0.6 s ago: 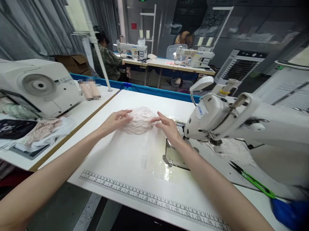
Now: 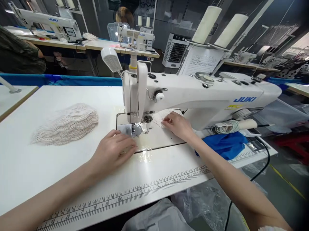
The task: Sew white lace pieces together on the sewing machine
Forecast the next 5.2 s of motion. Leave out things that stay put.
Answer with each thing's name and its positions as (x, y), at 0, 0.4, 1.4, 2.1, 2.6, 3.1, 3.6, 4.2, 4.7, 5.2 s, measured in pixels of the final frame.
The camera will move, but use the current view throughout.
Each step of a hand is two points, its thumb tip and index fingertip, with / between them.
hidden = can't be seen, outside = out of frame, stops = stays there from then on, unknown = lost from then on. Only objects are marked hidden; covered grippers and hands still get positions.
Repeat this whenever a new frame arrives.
white lace piece: (164, 120) (160, 132) (127, 158) (125, 157) (123, 158) (127, 169) (133, 156) (132, 145) stops
left hand: (133, 145)/(133, 148) (129, 139)/(127, 145) (129, 143)/(126, 144) (127, 144)/(129, 147) (128, 146)/(136, 144) (131, 157)/(132, 159) (131, 150)/(134, 146) (133, 147)/(136, 137) (134, 144)/(136, 135) (134, 144)/(135, 135)
right hand: (165, 121)/(166, 123) (156, 133)/(156, 136) (137, 144)/(136, 144) (140, 149)/(135, 149) (140, 152)/(138, 157) (136, 150)/(136, 154) (135, 137)/(136, 139) (144, 138)/(138, 133) (143, 136)/(139, 131) (144, 136)/(139, 130)

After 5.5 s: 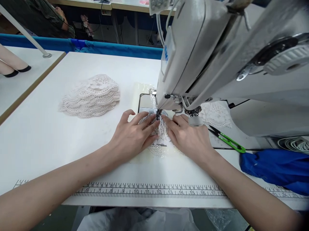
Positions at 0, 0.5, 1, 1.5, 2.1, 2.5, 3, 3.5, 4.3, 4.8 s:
white lace piece: (161, 135) (161, 129) (164, 124) (162, 126) (162, 129) (163, 125) (160, 123) (161, 121) (162, 123) (161, 118)
left hand: (158, 133)/(161, 123) (153, 147)/(150, 144) (156, 130)/(156, 131) (158, 131)/(148, 141) (154, 139)/(161, 133) (154, 134)/(161, 128) (153, 129)/(161, 123) (159, 123)/(157, 130) (155, 139)/(162, 130) (154, 130)/(162, 124)
right hand: (172, 126)/(164, 116) (172, 144)/(171, 147) (173, 129)/(166, 126) (172, 130)/(164, 130) (170, 135)/(165, 136) (171, 130)/(164, 129) (170, 127)/(164, 124) (168, 123)/(164, 123) (167, 133)/(164, 136) (169, 126)/(163, 127)

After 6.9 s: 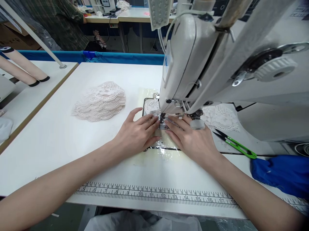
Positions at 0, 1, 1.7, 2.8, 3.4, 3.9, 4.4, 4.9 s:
white lace piece: (157, 111) (167, 134) (165, 140) (166, 137) (163, 128) (162, 132) (162, 130) (162, 128)
left hand: (161, 135)/(162, 123) (159, 135)/(165, 129) (161, 139)/(165, 129) (165, 141)/(165, 127) (159, 140)/(161, 136) (157, 141)/(163, 133) (155, 136)/(163, 129) (153, 134)/(162, 127)
right hand: (168, 130)/(167, 122) (175, 131)/(167, 126) (174, 132)/(167, 127) (173, 130)/(170, 128) (166, 144)/(166, 135) (172, 138)/(166, 139) (173, 135)/(166, 136) (173, 134)/(165, 133)

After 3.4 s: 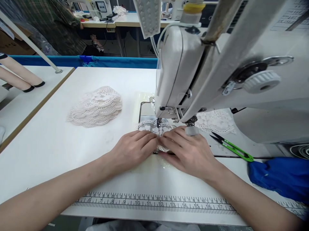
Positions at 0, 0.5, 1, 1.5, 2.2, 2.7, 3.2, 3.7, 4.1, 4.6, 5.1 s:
white lace piece: (159, 133) (159, 137) (159, 134) (158, 133) (157, 128) (157, 125) (155, 121) (153, 115) (152, 113) (147, 127) (152, 169)
left hand: (155, 145)/(157, 142) (153, 146)/(160, 138) (151, 141)/(160, 134) (150, 139)/(159, 132) (152, 142)/(161, 135) (155, 144)/(159, 135) (154, 142)/(157, 133) (157, 139)/(157, 128) (155, 135)/(157, 124) (161, 162)/(156, 152) (148, 140)/(141, 137)
right hand: (162, 149)/(162, 140) (168, 143)/(162, 144) (169, 140)/(163, 141) (169, 139)/(161, 138) (167, 141)/(160, 140) (167, 141)/(161, 138) (174, 136)/(162, 133) (173, 134)/(163, 130) (173, 134)/(164, 130) (169, 142)/(154, 137) (171, 153)/(165, 165)

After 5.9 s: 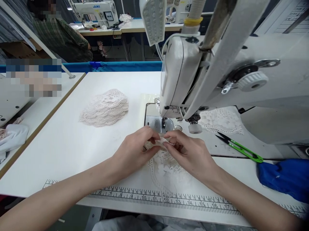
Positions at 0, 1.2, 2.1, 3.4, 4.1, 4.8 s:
white lace piece: (167, 167) (169, 172) (189, 192) (175, 151) (175, 148) (174, 134)
left hand: (157, 143)/(158, 141) (155, 141)/(156, 147) (164, 158)/(163, 162) (164, 147)/(167, 135) (165, 146)/(167, 134) (159, 140)/(166, 133)
right hand: (168, 143)/(164, 139) (169, 146)/(161, 143) (169, 152)/(172, 160) (171, 132)/(168, 126) (173, 130)/(169, 124) (171, 142)/(171, 135)

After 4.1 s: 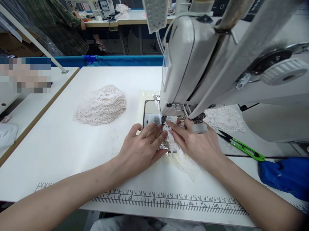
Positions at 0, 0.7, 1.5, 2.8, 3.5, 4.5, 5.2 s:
white lace piece: (176, 148) (175, 133) (171, 130) (170, 128) (170, 126) (171, 120) (173, 136)
left hand: (165, 146)/(167, 133) (159, 139)/(166, 132) (163, 134)/(165, 134) (162, 141)/(163, 133) (161, 137)/(162, 129) (161, 134)/(163, 126) (156, 137)/(160, 131)
right hand: (173, 129)/(169, 122) (171, 141)/(171, 134) (176, 136)/(170, 135) (170, 137)/(167, 130) (172, 134)/(169, 128) (170, 134)/(168, 125) (190, 129)/(177, 131)

